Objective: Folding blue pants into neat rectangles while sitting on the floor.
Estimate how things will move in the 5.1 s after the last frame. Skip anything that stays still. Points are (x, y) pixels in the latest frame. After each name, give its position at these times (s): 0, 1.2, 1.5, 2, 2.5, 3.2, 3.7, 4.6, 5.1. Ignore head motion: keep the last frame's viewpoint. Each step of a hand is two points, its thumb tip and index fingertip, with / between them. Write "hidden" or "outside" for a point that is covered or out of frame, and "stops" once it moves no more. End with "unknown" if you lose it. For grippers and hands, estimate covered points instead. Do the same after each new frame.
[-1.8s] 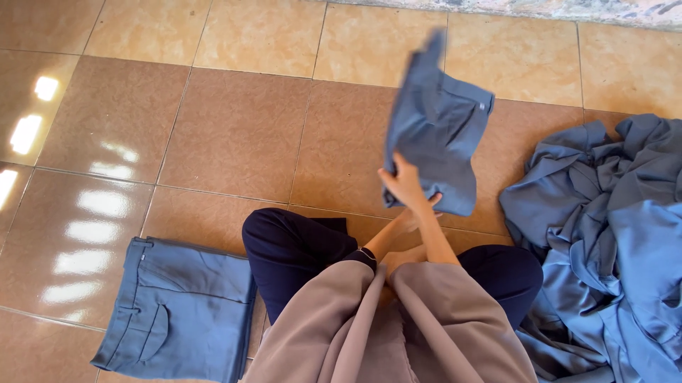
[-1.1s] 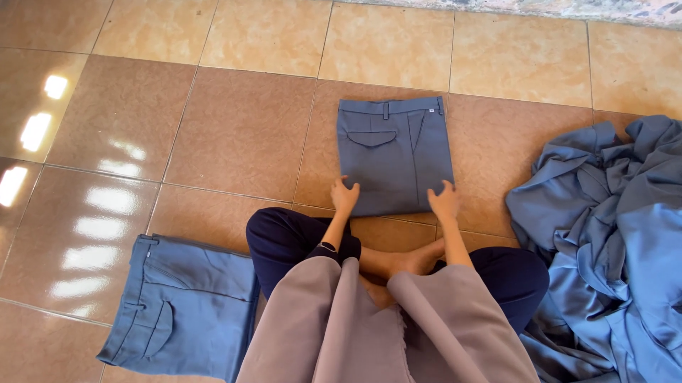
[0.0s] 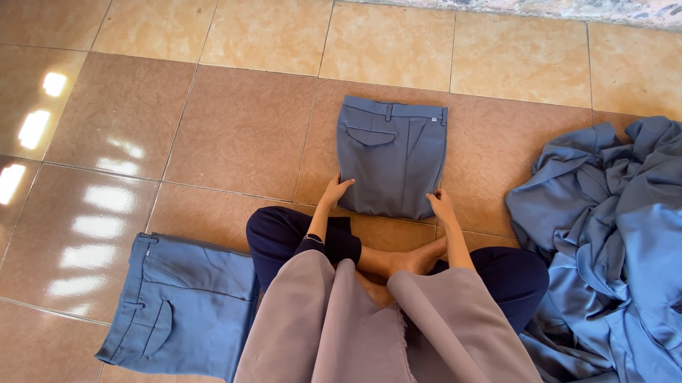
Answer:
folded blue pants: (392, 159) (390, 173) (390, 174) (395, 184) (389, 170) (246, 197) (155, 286) (196, 297) (184, 309)
left hand: (360, 178)/(348, 172) (351, 206)/(333, 199) (349, 186)/(334, 182) (356, 175)/(351, 173) (343, 166)/(347, 166) (199, 240)/(207, 237) (111, 356)/(122, 352) (194, 349)/(186, 356) (207, 323)/(184, 326)
right hand: (426, 194)/(432, 192) (422, 211)/(443, 205) (422, 195)/(435, 191) (427, 189)/(438, 194) (428, 171)/(442, 168) (297, 177)/(306, 154) (194, 246)/(190, 225) (236, 251)/(236, 234) (215, 295)/(202, 280)

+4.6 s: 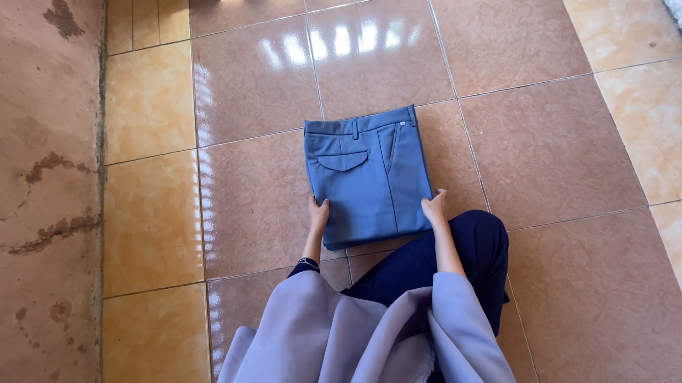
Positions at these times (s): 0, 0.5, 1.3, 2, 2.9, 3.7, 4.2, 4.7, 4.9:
left hand: (328, 197)/(318, 191) (363, 205)/(353, 186) (365, 206)/(355, 187) (434, 194)/(429, 169) (588, 308)/(610, 284) outside outside outside outside
right hand: (425, 198)/(438, 190) (391, 203)/(397, 184) (394, 205)/(399, 185) (470, 202)/(491, 181) (635, 376)/outside outside outside outside outside

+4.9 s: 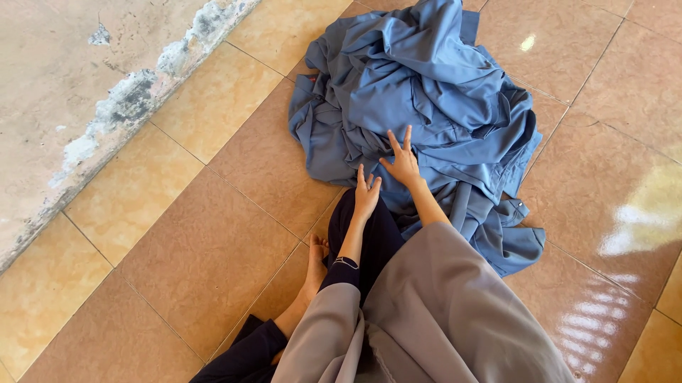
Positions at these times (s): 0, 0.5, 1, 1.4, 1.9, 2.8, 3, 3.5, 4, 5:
blue pants: (418, 66) (418, 66) (423, 93) (417, 94) (423, 117) (407, 127) (413, 135) (410, 137) (349, 139) (208, 261)
left hand: (379, 177)/(360, 164) (371, 175)/(355, 165) (389, 172)/(370, 165) (385, 171)/(366, 164) (401, 163)/(363, 143) (397, 203)/(397, 178) (411, 212)/(407, 189) (386, 191)/(368, 157) (311, 223)/(276, 186) (243, 280)/(204, 289)
right hand: (381, 160)/(388, 130) (404, 158)/(406, 153) (396, 201)/(403, 196) (436, 121)/(450, 103) (427, 184)/(424, 191) (391, 189)/(433, 133) (390, 183)/(427, 127) (396, 193)/(421, 143) (315, 192)/(315, 143) (259, 255)/(258, 243)

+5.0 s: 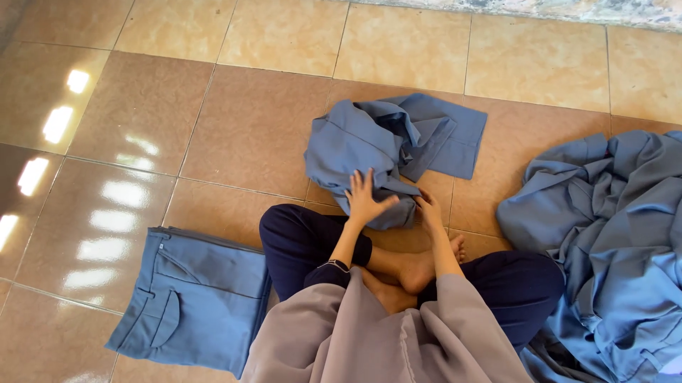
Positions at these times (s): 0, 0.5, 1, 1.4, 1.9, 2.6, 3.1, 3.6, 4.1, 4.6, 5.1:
blue pants: (378, 151) (379, 149) (401, 160) (402, 163) (393, 174) (389, 172) (396, 180) (399, 184) (388, 184) (385, 188) (382, 170)
left hand: (400, 200)/(370, 168) (344, 172)/(347, 173) (361, 195)/(361, 186) (404, 161)/(388, 147) (420, 223)/(390, 226) (399, 194)/(381, 171) (353, 176)/(341, 166) (310, 167)/(329, 149) (395, 183)/(395, 153) (372, 192)/(383, 180) (356, 191)/(375, 208)
right hand: (412, 194)/(419, 186) (440, 189)/(427, 191) (451, 183)/(446, 176) (473, 186)/(471, 181) (421, 202)/(448, 196) (421, 206)/(437, 210) (468, 207)/(468, 198) (490, 200)/(478, 179) (415, 179)/(418, 154) (401, 190)/(403, 164) (404, 216)/(388, 195)

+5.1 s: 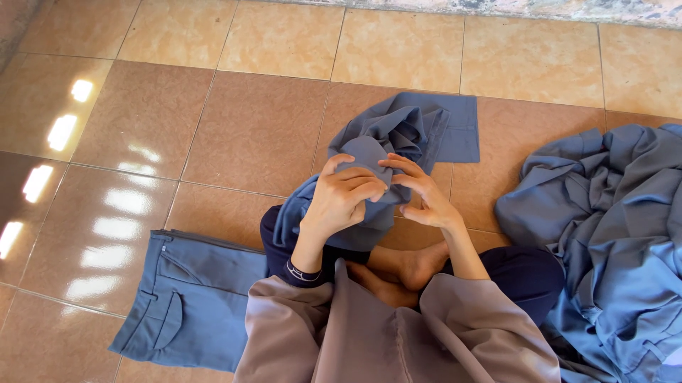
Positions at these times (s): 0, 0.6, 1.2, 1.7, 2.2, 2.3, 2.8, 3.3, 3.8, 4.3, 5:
blue pants: (378, 165) (379, 174) (443, 147) (419, 181) (418, 178) (419, 177) (381, 143) (353, 141) (345, 148) (339, 149) (362, 155)
left hand: (353, 185)/(373, 201) (324, 178)/(347, 202) (297, 132)/(308, 138) (318, 177)/(319, 157) (399, 188)/(402, 173) (390, 177)/(391, 169) (383, 158)/(386, 157) (322, 130)/(325, 128) (293, 117)/(286, 125) (280, 111)/(280, 104) (271, 118)/(273, 114)
right hand: (402, 211)/(386, 190) (405, 193)/(410, 191) (543, 148)/(535, 154) (439, 186)/(438, 184) (433, 189)/(430, 186) (432, 190)/(430, 188) (432, 191)/(433, 184) (490, 161)/(498, 158) (485, 183)/(496, 179) (456, 197)/(453, 191) (544, 180)/(546, 182)

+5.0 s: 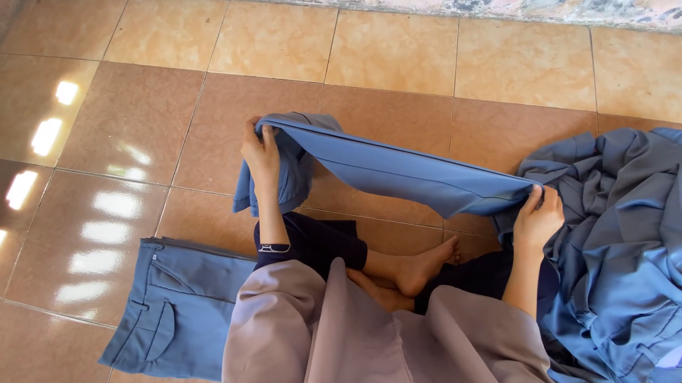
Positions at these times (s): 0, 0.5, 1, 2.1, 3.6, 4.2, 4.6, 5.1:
blue pants: (357, 162) (379, 100) (376, 168) (321, 158) stops
left hand: (264, 124)/(265, 120) (281, 110)/(270, 99) (302, 193)/(294, 181) (323, 191)/(313, 168) (346, 204)/(328, 175) stops
right hand: (540, 186)/(541, 188) (592, 156)/(604, 146) (467, 220)/(465, 216) (465, 206)/(472, 198) (476, 197)/(488, 196) (475, 205)/(484, 207) (481, 211)/(486, 218) (484, 215)/(489, 219)

